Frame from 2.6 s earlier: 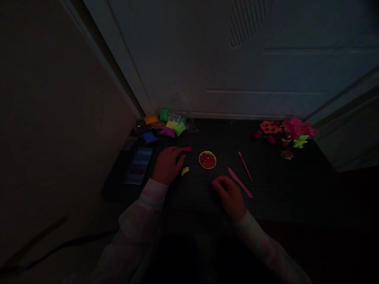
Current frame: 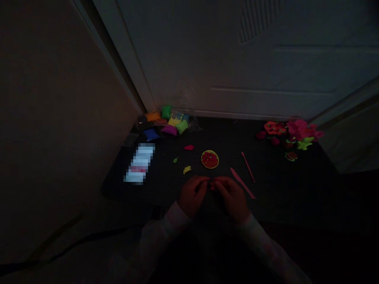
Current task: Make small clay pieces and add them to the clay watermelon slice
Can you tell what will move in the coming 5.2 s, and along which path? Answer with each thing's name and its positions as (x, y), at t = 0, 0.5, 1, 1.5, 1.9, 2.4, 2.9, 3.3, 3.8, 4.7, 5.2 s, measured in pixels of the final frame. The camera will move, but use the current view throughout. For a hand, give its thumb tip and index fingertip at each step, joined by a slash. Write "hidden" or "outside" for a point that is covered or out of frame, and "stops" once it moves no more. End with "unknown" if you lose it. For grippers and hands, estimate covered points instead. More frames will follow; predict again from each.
right hand: (215, 183)/(213, 181) (218, 181)/(212, 177) (216, 181)/(214, 180) (216, 182)/(214, 176) (215, 184)/(211, 181) (216, 183)/(216, 186) (219, 180)/(216, 176) (212, 185)/(219, 187) (221, 180)/(217, 178) (218, 182)/(216, 183) (218, 182)/(216, 180)

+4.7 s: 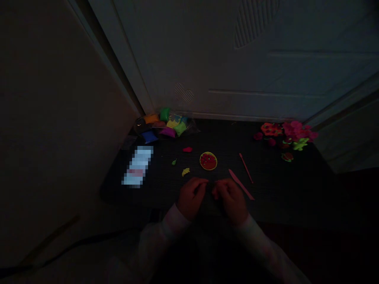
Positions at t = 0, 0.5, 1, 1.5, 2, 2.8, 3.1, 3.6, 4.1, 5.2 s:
small red clay piece: (214, 190) (210, 186) (212, 186) (213, 188) (208, 180) hidden hidden hidden hidden hidden
right hand: (217, 183)/(215, 185) (216, 183)/(215, 181) (212, 188)/(213, 189) (212, 188)/(218, 192) (210, 187)/(205, 179) (214, 196)/(210, 186) (216, 196)/(214, 183) (211, 202)/(208, 187) stops

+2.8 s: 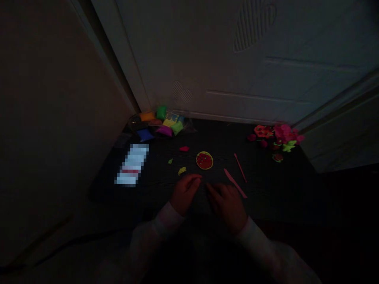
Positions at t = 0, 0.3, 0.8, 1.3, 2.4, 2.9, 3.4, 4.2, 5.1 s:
pink plastic clay knife: (235, 183) (235, 183) (235, 183) (235, 183) (235, 183) (235, 183) (227, 186) (214, 193) (231, 180)
left hand: (199, 180)/(203, 178) (198, 179)/(202, 178) (197, 179)/(201, 178) (197, 179)/(201, 178) (199, 182)/(204, 178) (206, 188)/(209, 186) (207, 188)/(206, 189) stops
right hand: (210, 195)/(206, 185) (211, 195)/(210, 182) (207, 201)/(204, 186) (205, 200)/(204, 184) (205, 201)/(202, 186) (228, 185)/(228, 177) (224, 185)/(223, 187) (214, 197)/(215, 199) (224, 187)/(223, 177)

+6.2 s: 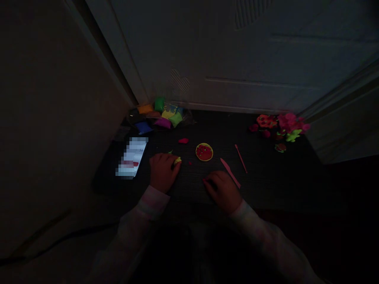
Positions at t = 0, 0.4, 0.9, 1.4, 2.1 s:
left hand: (180, 162)/(178, 159) (178, 163)/(176, 158) (177, 162)/(176, 158) (177, 162)/(176, 159) (172, 162)/(174, 160)
right hand: (205, 182)/(205, 181) (201, 195)/(198, 179) (200, 196)/(200, 178) (200, 197)/(199, 179) (204, 184)/(203, 179)

